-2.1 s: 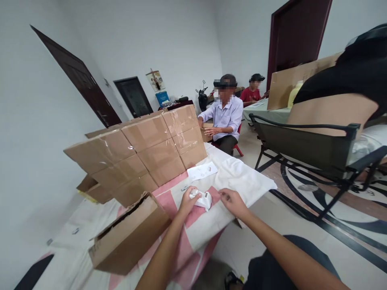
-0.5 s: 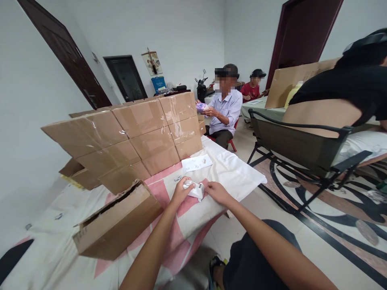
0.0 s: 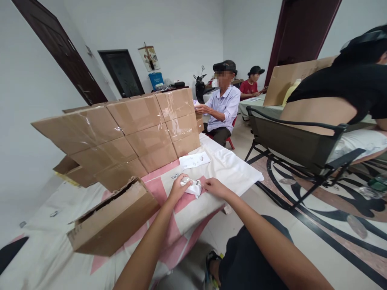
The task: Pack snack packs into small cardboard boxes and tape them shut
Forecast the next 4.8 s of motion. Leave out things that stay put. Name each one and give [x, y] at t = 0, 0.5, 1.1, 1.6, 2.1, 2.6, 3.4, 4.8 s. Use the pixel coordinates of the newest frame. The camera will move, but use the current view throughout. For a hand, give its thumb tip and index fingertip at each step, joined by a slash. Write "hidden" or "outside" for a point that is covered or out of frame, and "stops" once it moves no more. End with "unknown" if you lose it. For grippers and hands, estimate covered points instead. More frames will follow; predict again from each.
small cardboard box: [114, 220] [114, 220] [114, 220] [114, 220] [114, 220] [114, 220] [114, 220] [136, 217]
strip of clear tape: [202, 184] [204, 186] [205, 186] [205, 188] [205, 188] [204, 184] [201, 179] [137, 182]
left hand: [191, 182]/[189, 180] [191, 182]/[188, 179] [191, 182]/[188, 179] [193, 186]/[188, 177] [203, 195]/[196, 169] [228, 209]/[230, 188] [110, 228]/[106, 211] [130, 189]/[137, 184]
right hand: [203, 186]/[207, 191] [206, 189]/[205, 192] [211, 190]/[207, 189] [207, 188]/[207, 190] [208, 188]/[208, 192] [208, 187]/[208, 190] [201, 180]/[204, 182] [140, 181]/[148, 180]

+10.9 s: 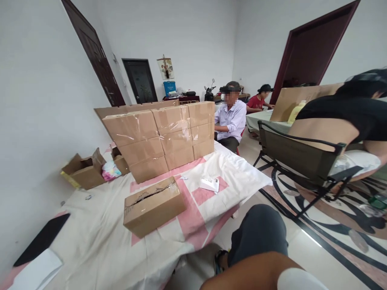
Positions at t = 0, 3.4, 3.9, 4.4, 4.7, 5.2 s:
white printed label sheet: hidden [229, 152] [215, 158] [211, 165] [210, 166] [207, 166]

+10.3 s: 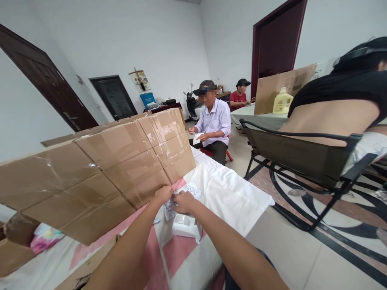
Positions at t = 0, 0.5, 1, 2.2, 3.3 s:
white printed label sheet: [184, 197] [184, 198] [186, 198] [183, 198] [178, 203]
left hand: [175, 194]/[172, 192] [177, 195]/[174, 195] [177, 196]/[175, 195] [170, 185]/[169, 186] [138, 190]/[141, 190]
right hand: [174, 209]/[175, 205] [176, 212]/[176, 208] [175, 211]/[176, 207] [177, 207]/[174, 205] [179, 193]/[178, 194]

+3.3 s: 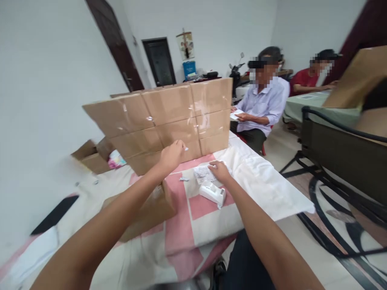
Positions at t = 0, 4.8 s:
black smartphone: [56, 214] [7, 211]
left hand: [182, 149]/[184, 151] [67, 204]/[50, 199]

